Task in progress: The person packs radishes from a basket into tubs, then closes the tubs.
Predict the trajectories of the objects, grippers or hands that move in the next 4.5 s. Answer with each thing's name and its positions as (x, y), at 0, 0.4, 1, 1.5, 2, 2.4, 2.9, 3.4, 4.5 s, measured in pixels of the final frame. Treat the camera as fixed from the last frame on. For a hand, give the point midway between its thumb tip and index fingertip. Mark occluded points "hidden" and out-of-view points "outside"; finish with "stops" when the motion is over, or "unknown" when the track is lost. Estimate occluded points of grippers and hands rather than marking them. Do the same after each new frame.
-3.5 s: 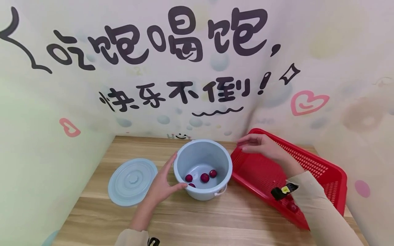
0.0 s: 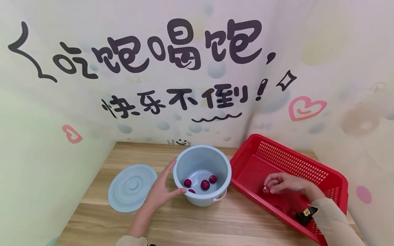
red radish: (267, 189) (262, 177) (243, 165) (224, 158) (199, 171) stops
right hand: (267, 188) (264, 176) (246, 164) (228, 157) (223, 153) (237, 154) (259, 161) (270, 174) (273, 203)

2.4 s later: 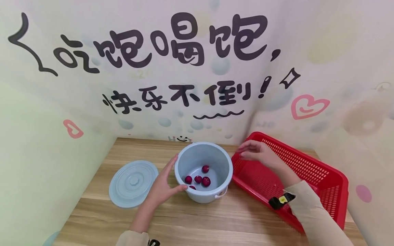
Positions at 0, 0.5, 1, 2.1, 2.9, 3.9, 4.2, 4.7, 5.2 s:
red radish: hidden hidden (278, 206) (277, 200) (268, 183) (230, 160) (225, 157) (208, 175) (208, 175)
right hand: (239, 152) (261, 159) (271, 172) (274, 201) (269, 181) (233, 159) (228, 156) (228, 156) (248, 158)

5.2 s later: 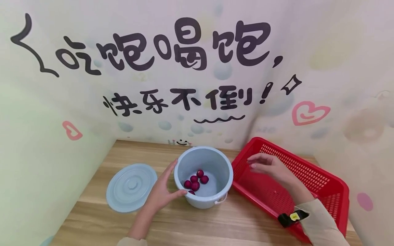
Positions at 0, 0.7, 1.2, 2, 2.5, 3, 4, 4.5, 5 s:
red radish: (293, 218) (293, 218) (293, 218) (291, 215) (290, 212) (279, 191) (253, 178) (232, 174) (218, 189)
right hand: (249, 163) (274, 177) (282, 198) (283, 215) (282, 211) (275, 189) (248, 175) (228, 171) (229, 167)

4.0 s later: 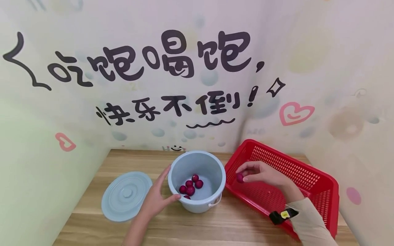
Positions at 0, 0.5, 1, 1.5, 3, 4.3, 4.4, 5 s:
red radish: (240, 178) (219, 174) (205, 189) stops
red radish: (298, 200) (298, 200) (298, 200) hidden (294, 196) (249, 172) (244, 170) (220, 170)
right hand: (239, 176) (220, 173) (220, 169) (246, 165) (286, 192) (249, 171) (243, 170) (220, 168)

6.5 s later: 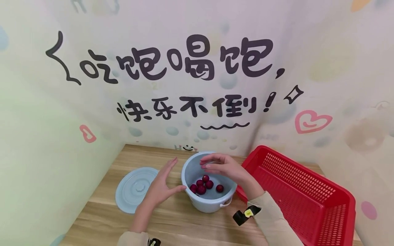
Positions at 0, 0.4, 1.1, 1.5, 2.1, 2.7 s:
left hand: (181, 172) (169, 169) (144, 177) (129, 181) (120, 188) unknown
right hand: (203, 163) (190, 162) (156, 174) (159, 184) (158, 189) unknown

